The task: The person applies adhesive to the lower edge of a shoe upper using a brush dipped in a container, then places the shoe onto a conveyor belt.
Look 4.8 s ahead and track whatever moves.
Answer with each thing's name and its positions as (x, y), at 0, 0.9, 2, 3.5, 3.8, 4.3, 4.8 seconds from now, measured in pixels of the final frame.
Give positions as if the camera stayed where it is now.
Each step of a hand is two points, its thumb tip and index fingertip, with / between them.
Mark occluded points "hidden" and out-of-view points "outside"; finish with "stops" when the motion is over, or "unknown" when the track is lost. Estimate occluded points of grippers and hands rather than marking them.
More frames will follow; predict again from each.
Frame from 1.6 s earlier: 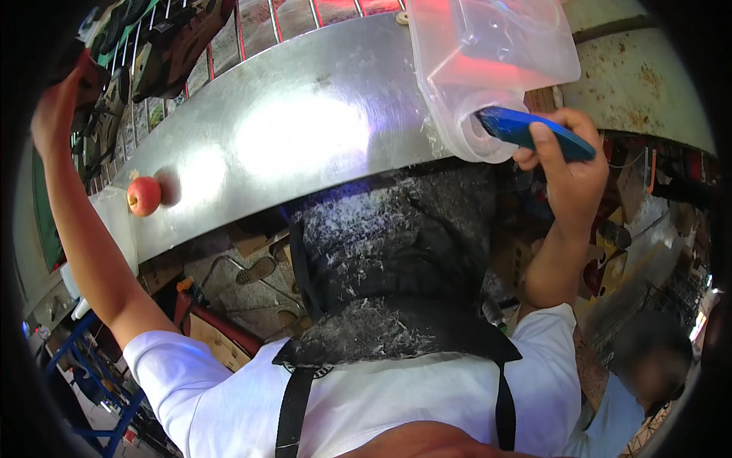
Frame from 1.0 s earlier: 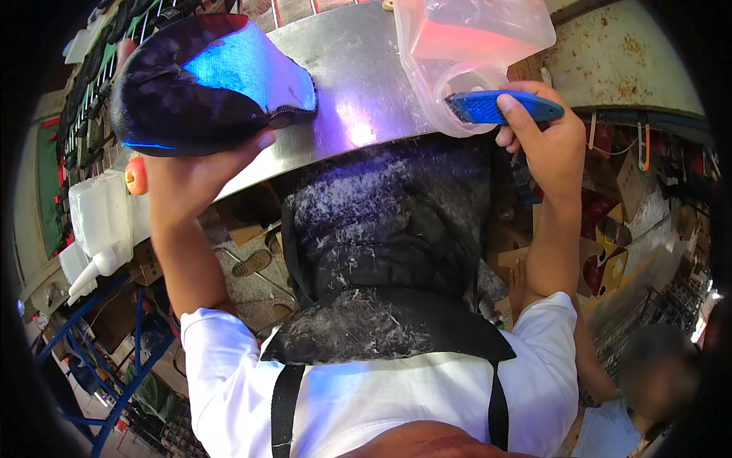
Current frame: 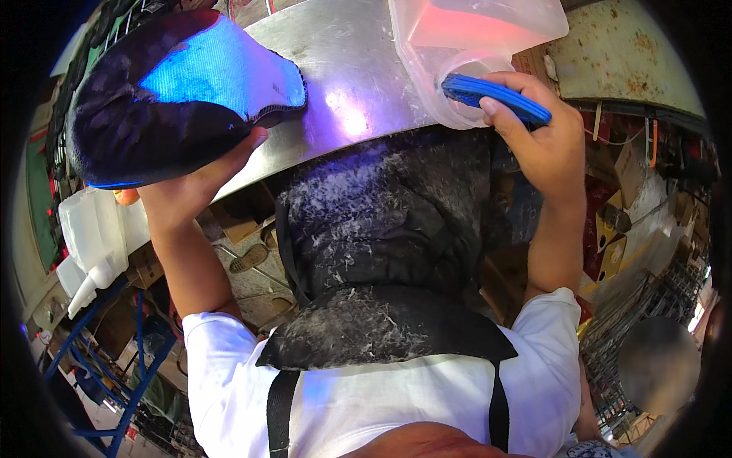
brown and black shoe upper: (185, 97) (199, 145) (265, 186) (283, 186) (285, 184) (287, 180) (290, 179)
blue-green adhesive brush: (495, 98) (507, 103) (509, 108) (385, 134) (377, 171) (393, 150) (391, 138)
left hand: (238, 137)/(224, 97) (188, 142)/(168, 57) (165, 186)/(222, 113) (294, 224)/(250, 242) (293, 228)/(251, 252) (295, 234)/(253, 250) (302, 234)/(262, 260)
right hand: (491, 101)/(494, 86) (512, 103)/(506, 87) (515, 113)/(505, 95) (396, 150)/(384, 119) (384, 174)/(375, 148) (395, 161)/(386, 135) (385, 147)/(381, 125)

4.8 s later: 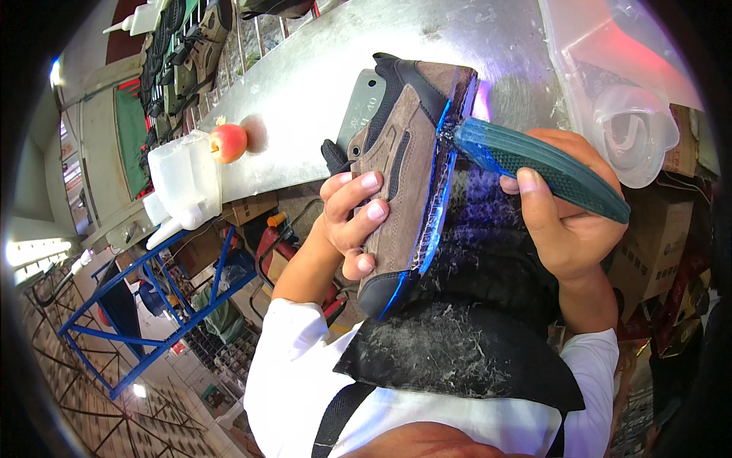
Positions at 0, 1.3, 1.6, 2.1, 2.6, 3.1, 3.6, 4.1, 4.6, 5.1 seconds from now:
brown and black shoe upper: (412, 174) (406, 187) (406, 190) (409, 201) (418, 209) (423, 207) (432, 210) (445, 220) (471, 207) (531, 175)
blue-green adhesive brush: (535, 165) (509, 244) (507, 262) (504, 299) (504, 332) (518, 335) (586, 255) (567, 330) (566, 388) (640, 404)
left hand: (412, 232)/(364, 264) (393, 236)/(380, 254) (394, 236)/(384, 250) (399, 237)/(395, 245) (411, 208)/(400, 211) (415, 181)/(382, 161) (429, 185)/(401, 168) (435, 182)/(415, 161) (457, 182)/(440, 124) (483, 167)/(495, 59)
right hand: (526, 174)/(527, 147) (514, 261)/(509, 230) (510, 276)/(505, 251) (499, 287)/(506, 277) (507, 327)/(505, 305) (510, 348)/(524, 318) (594, 287)/(581, 224) (563, 352)/(574, 307) (544, 413)/(589, 361) (626, 433)/(677, 373)

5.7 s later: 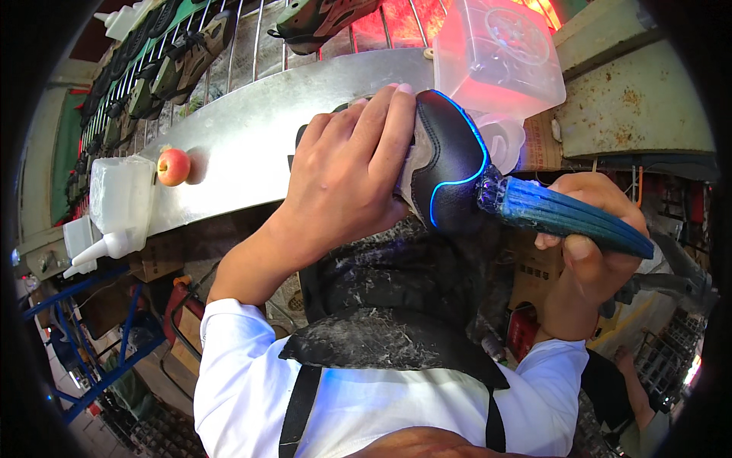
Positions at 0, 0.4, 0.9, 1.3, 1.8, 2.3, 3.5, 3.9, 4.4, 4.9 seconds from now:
brown and black shoe upper: (426, 156) (436, 146) (437, 145) (431, 137) (442, 117) (430, 97) (352, 79) (336, 90) (334, 92) (340, 88)
blue-green adhesive brush: (565, 214) (592, 198) (605, 155) (601, 126) (579, 91) (560, 62) (480, 86) (459, 104) (442, 129) (458, 111)
left hand: (391, 169)/(405, 89) (407, 166)/(430, 79) (413, 179)/(427, 86) (411, 173)/(419, 79) (407, 160)/(411, 63) (393, 150)/(401, 46) (390, 131)/(374, 47) (378, 123)/(360, 52) (365, 109)/(347, 48) (366, 107)/(352, 50)
right hand: (575, 245)/(567, 191) (585, 221)/(595, 176) (615, 197)/(608, 132) (614, 152)/(596, 91) (596, 112)/(575, 64) (579, 98)/(559, 56) (480, 111)/(476, 72) (455, 124)/(457, 80) (440, 141)/(439, 105) (460, 122)/(448, 99)

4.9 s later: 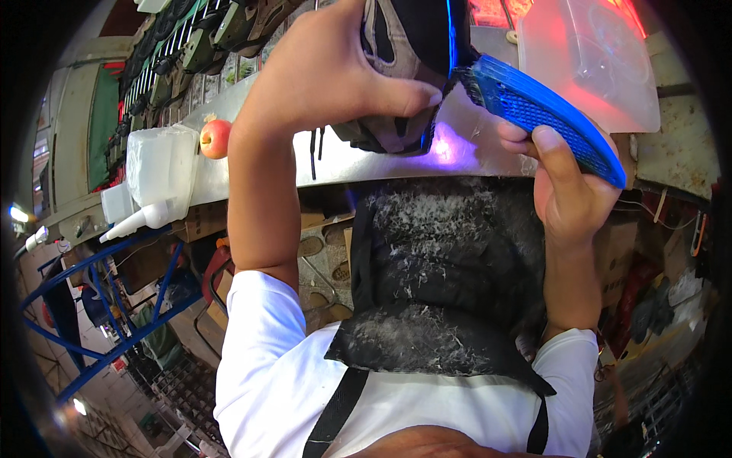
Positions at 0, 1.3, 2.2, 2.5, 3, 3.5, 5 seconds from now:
brown and black shoe upper: (406, 66) (520, 101) (497, 64) (480, 52) (429, 59) (330, 82) (406, 148)
blue-green adhesive brush: (544, 114) (669, 92) (664, 79) (653, 87) (579, 140) (522, 143) (582, 205)
left hand: (440, 95)/(420, 22) (477, 164)/(497, 19) (461, 139)/(452, 7) (444, 125)/(437, 26) (425, 133)/(411, 38) (367, 156)/(337, 85) (363, 172)/(364, 51)

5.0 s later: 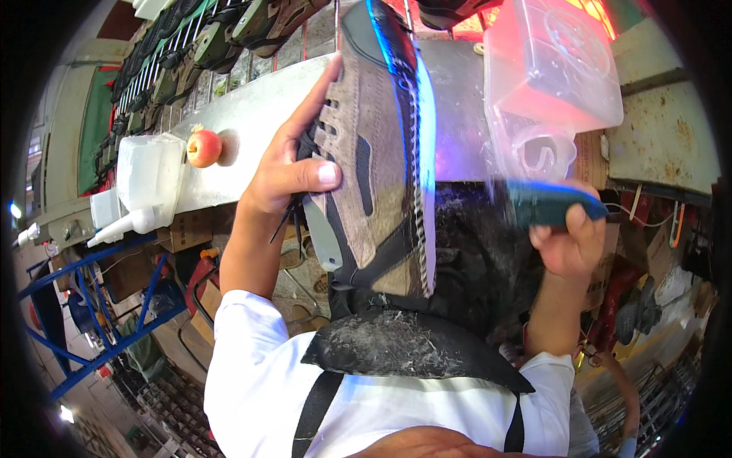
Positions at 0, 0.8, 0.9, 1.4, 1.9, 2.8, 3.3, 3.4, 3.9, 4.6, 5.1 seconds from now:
brown and black shoe upper: (375, 155) (394, 202) (392, 203) (390, 200) (385, 195) (376, 190) (388, 166) stops
blue-green adhesive brush: (549, 204) (537, 223) (539, 230) (546, 208) (509, 229) (501, 263) (497, 187) (504, 212) (531, 232) (543, 206) (554, 236)
left hand: (333, 175)/(341, 67) (354, 226)/(387, 98) (352, 228)/(384, 100) (350, 230)/(380, 98) (347, 211)/(375, 90) (357, 160)/(367, 81) (344, 139)/(367, 69) (341, 135)/(363, 69) (333, 128)/(353, 60) (342, 124)/(358, 62) (338, 105)/(353, 66)
right hand: (579, 206)/(552, 179) (542, 240)/(544, 191) (539, 250)/(542, 200) (539, 231)/(549, 180) (509, 252)/(509, 211) (502, 281)/(497, 244) (508, 212)/(494, 183) (506, 240)/(502, 198) (538, 259)/(526, 206) (554, 233)/(534, 185) (558, 259)/(548, 213)

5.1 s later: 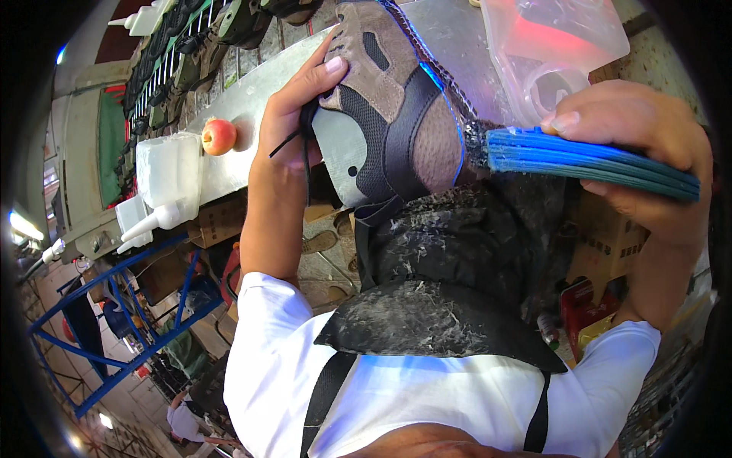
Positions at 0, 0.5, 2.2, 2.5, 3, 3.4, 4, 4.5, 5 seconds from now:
brown and black shoe upper: (395, 114) (403, 109) (405, 127) (413, 135) (407, 148) (407, 154) (388, 161) outside outside
blue-green adhesive brush: (583, 158) (634, 144) (678, 94) (665, 92) (606, 100) (621, 124) (651, 157) (665, 156) (645, 166)
left hand: (336, 60)/(350, 29) (328, 62)/(367, 53) (377, 160)/(423, 186) (400, 179)/(434, 199) (409, 189)/(447, 203) (421, 188)/(473, 194) (402, 172)/(468, 180) (256, 19)/outside outside
right hand: (593, 187)/(570, 130) (665, 184)/(620, 99) (678, 135)/(630, 49) (670, 148)/(636, 71) (623, 146)/(616, 107) (628, 155)/(620, 134) (675, 178)/(661, 166) (674, 184)/(684, 167) (648, 193)/(660, 176)

